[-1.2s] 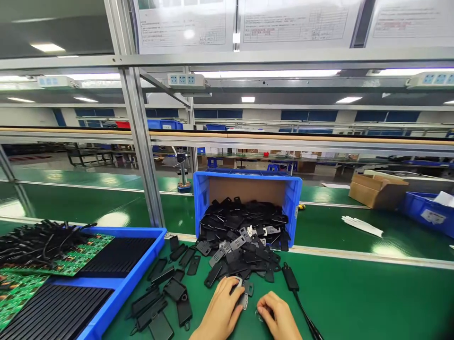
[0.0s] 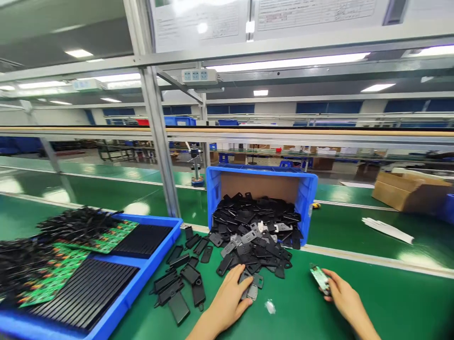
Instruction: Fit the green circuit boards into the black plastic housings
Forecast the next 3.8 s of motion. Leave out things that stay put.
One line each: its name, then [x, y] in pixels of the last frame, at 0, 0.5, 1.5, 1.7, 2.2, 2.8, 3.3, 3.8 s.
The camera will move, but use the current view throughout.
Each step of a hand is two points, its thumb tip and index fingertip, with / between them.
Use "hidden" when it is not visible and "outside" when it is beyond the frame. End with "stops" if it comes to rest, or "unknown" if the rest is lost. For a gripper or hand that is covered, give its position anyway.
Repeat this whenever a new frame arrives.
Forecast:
green circuit board with black cable: [320, 279] [290, 275] [263, 290] [267, 284] [263, 287] [261, 292] [261, 292] [255, 277]
black plastic housing with loop: hidden hidden [255, 274] [257, 280] [261, 282] [260, 287] [260, 287] [255, 274]
left hand: [248, 304]/[254, 280] [271, 298]/[270, 279] [259, 274]/[258, 261] [256, 271]/[260, 264] [267, 284]/[264, 270] [263, 278]/[263, 278] [264, 281]/[262, 275] [262, 277]/[258, 273]
right hand: [328, 278]/[320, 273] [299, 281]/[293, 275] [274, 301]/[263, 282] [280, 302]/[272, 279] [277, 304]/[268, 284] [268, 305]/[276, 324] [267, 303]/[275, 324] [278, 252]/[275, 251]

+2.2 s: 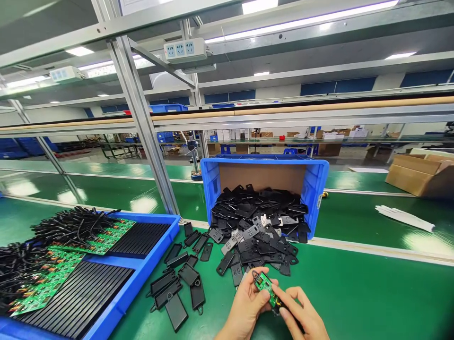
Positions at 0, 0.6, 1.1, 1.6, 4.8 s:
green circuit board with black cable: [266, 287] [264, 292] [264, 293] [257, 278] hidden
black plastic housing with loop: [263, 286] [262, 291] [262, 292] [256, 278] hidden
panel of green circuit boards with cables: [45, 285] [45, 285] [45, 285] [45, 285] [15, 296]
left hand: [269, 291]/[266, 272] [265, 282]/[266, 280] [266, 286]/[265, 277] [265, 281]/[261, 273] [26, 300]/[20, 293]
right hand: [282, 310]/[271, 288] [272, 311]/[281, 330] [270, 308]/[280, 329] [282, 248]/[279, 246] unknown

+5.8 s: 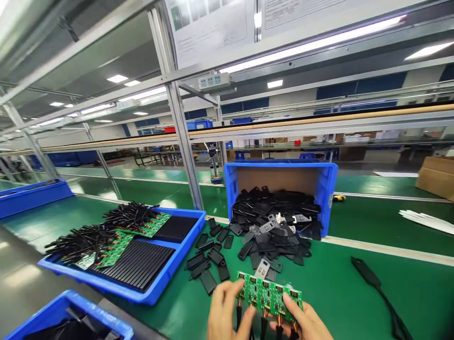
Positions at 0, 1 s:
left hand: [256, 310]/[248, 285] [262, 295]/[261, 305]

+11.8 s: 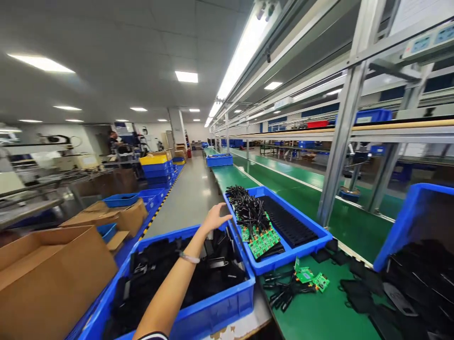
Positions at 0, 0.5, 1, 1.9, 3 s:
handful of black plastic housings: hidden [170, 274] [170, 274] [169, 277] [195, 233]
left hand: [232, 216]/[226, 204] [139, 313]/[145, 257] [132, 332]/[151, 262] [150, 311]/[163, 254] [185, 243]/[198, 228]

